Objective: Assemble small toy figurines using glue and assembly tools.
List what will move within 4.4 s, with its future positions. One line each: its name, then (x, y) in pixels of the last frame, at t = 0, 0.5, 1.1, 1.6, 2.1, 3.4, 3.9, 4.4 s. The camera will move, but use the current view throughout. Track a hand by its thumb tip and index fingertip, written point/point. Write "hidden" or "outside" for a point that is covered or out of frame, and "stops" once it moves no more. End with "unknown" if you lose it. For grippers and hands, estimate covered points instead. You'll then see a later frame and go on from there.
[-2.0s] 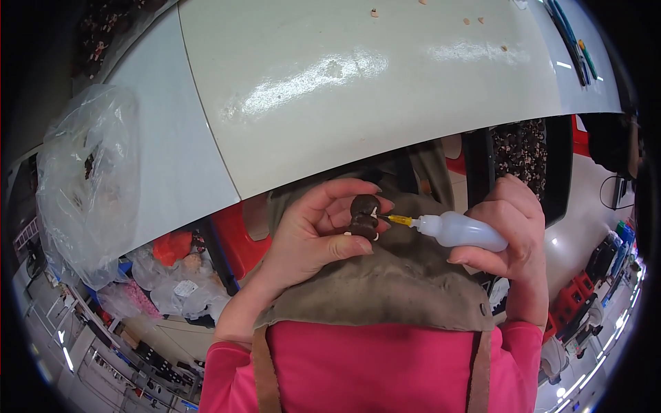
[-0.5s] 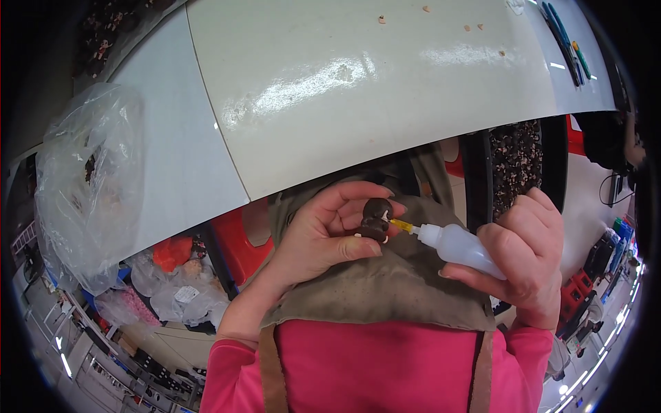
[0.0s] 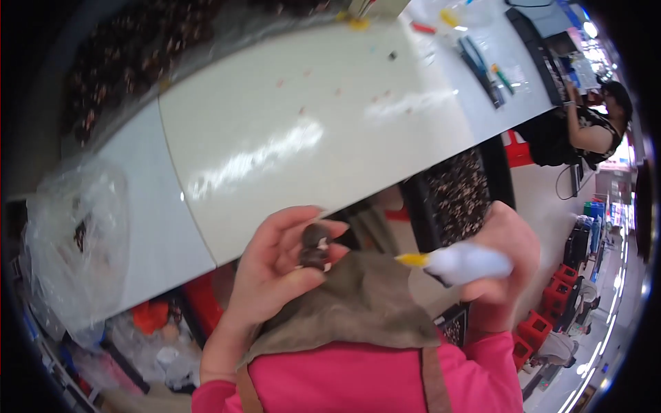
white glue bottle with yellow nozzle: (465, 263) (465, 53) (459, 58) stops
small brown monkey figurine: (315, 248) (331, 169) (335, 174) (341, 174) (337, 171) (340, 172) (345, 178) (343, 178)
left hand: (317, 270)/(312, 208) (319, 165)/(328, 141) (327, 148)/(324, 125) (340, 147)/(334, 134) (327, 146)/(336, 136) (334, 146)/(336, 135) (338, 161)/(334, 139) (336, 161)/(332, 138)
right hand: (455, 304)/(478, 231) (454, 57)/(465, 52) (330, 198)/(356, 159) (333, 196)/(360, 163) (332, 194)/(356, 165) (334, 191)/(355, 162) (334, 197)/(363, 168) (332, 195)/(363, 167)

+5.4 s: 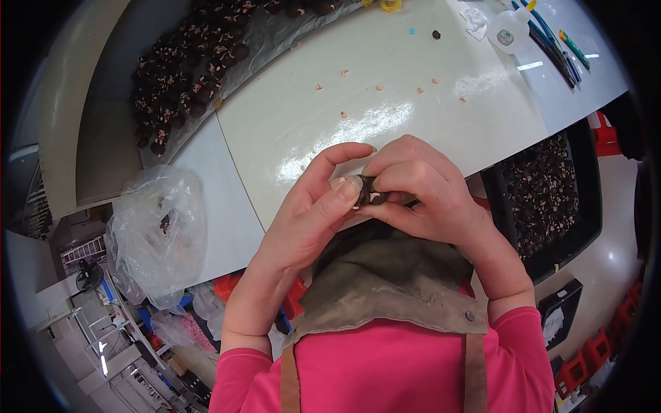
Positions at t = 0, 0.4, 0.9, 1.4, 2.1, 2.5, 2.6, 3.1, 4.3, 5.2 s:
small brown monkey figurine: (370, 191) (370, 190) (377, 216) (372, 264) (382, 258) (384, 261) (381, 261) (463, 207) hidden hidden
pile of brown figurines: (191, 60) (191, 60) (191, 60) (191, 60) (191, 60) (191, 60) (191, 60) (191, 60) (191, 60) (162, 79)
left hand: (355, 177)/(367, 147) (354, 175)/(366, 145) (373, 230)/(368, 176) (370, 279)/(367, 219) (388, 283)/(369, 232) (396, 284)/(376, 245) (396, 284)/(376, 246) (380, 309)/(376, 254) (145, 66)/(131, 68) (173, 29)/(165, 26)
right hand: (363, 206)/(384, 184) (363, 205)/(386, 183) (377, 229)/(396, 213) (380, 262)/(384, 252) (384, 263)/(395, 251) (376, 269)/(394, 255) (375, 270)/(391, 255) (455, 212)/(469, 197) (400, 158)/(404, 158) (399, 158)/(407, 162)

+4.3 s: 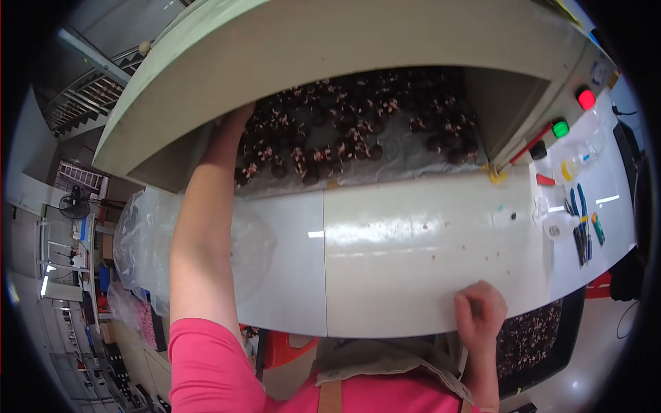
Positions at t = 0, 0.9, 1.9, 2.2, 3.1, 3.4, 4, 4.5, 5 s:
pile of brown figurines: (351, 119) (339, 133) (332, 133) (335, 134) (350, 119) (344, 117) (307, 123) (315, 112) (333, 105)
left hand: (260, 78)/(244, 68) (310, 65)/(302, 54) (274, 84)/(262, 70) (272, 81)/(261, 70) (247, 133)/(228, 130) (253, 129)/(236, 126) (302, 97)/(285, 71) (276, 176)/(271, 148) (287, 124)/(276, 113)
right hand: (460, 296)/(464, 299) (457, 295)/(461, 299) (458, 290)/(460, 295) (455, 289)/(457, 295) (409, 291)/(412, 272) (314, 231)/(305, 198) (330, 119)/(309, 108) (310, 148)/(296, 128) (336, 100)/(331, 91)

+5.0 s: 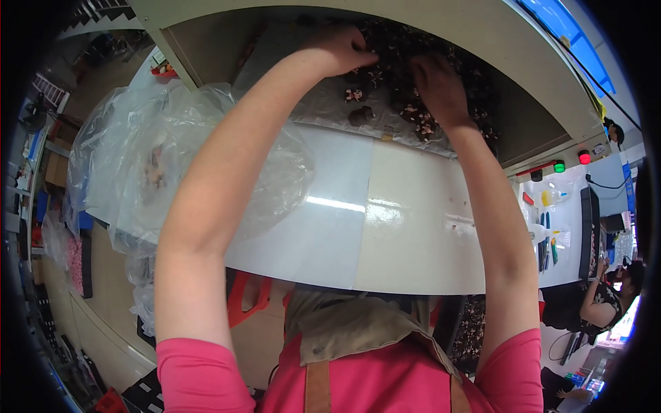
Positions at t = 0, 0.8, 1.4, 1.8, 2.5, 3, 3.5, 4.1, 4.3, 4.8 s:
white glue bottle with yellow nozzle: (537, 233) (537, 233) (537, 233) (537, 233) (537, 233) (537, 233) (537, 233) (546, 277) (502, 330) (463, 331)
small brown monkey figurine: hidden hidden hidden (477, 227) (438, 317) (433, 314) (418, 311) (403, 309) stops
pile of brown figurines: (418, 72) (400, 74) (396, 71) (412, 83) (418, 104) stops
left hand: (373, 65)/(356, 49) (417, 136)/(421, 129) (413, 132)/(420, 117) (429, 147)/(435, 139) (431, 319)/(441, 300) (428, 314)/(433, 298) (414, 302)/(427, 298) (397, 295)/(412, 300) (396, 293)/(410, 300) (393, 294)/(407, 303)
right hand: (412, 69)/(411, 60) (449, 52)/(456, 39) (460, 55)/(460, 48) (491, 220)/(485, 204) (431, 334)/(447, 314) (425, 333)/(442, 314) (545, 256)/(555, 252) (533, 274)/(538, 263) (486, 350)/(503, 318) (445, 348)/(469, 327)

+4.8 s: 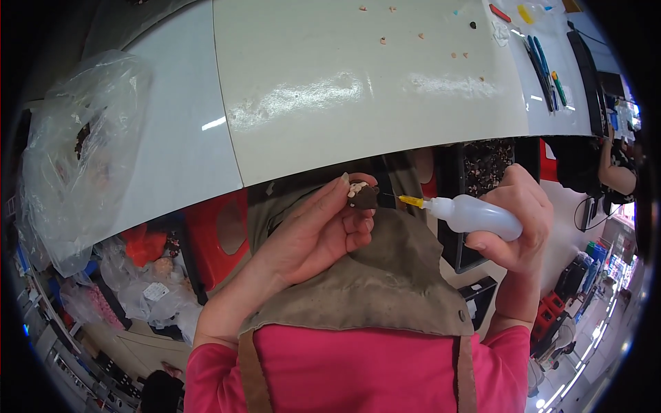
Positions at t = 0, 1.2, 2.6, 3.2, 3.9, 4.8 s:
white glue bottle with yellow nozzle: (477, 216) (465, 211) (548, 75) (529, 58) stops
small brown monkey figurine: (362, 195) hidden (371, 212) (393, 194) (382, 193) (387, 196)
tiny pink figurine part: (453, 55) (453, 55) (453, 55) (453, 55) hidden (404, 193)
right hand: (454, 250)/(487, 204) (442, 242)/(479, 204) (542, 72)/(537, 63) (512, 68)/(511, 58) (469, 130)/(464, 121) (417, 189)/(414, 186)

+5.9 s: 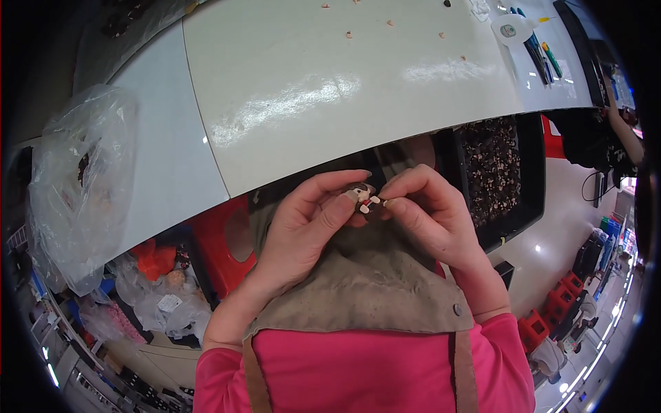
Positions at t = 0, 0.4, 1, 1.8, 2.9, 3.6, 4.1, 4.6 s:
small brown monkey figurine: (367, 200) (365, 197) (370, 199) (511, 165) hidden hidden hidden hidden
left hand: (346, 197)/(360, 173) (348, 195)/(358, 169) (343, 188)/(361, 165) (264, 39)/(279, 0) (383, 213)/(384, 175) (367, 190)/(384, 160) unknown
right hand: (393, 205)/(389, 198) (390, 206)/(385, 193) (364, 227)/(386, 196) (502, 166)/(507, 168) (401, 227)/(410, 186) (382, 224)/(403, 188) stops

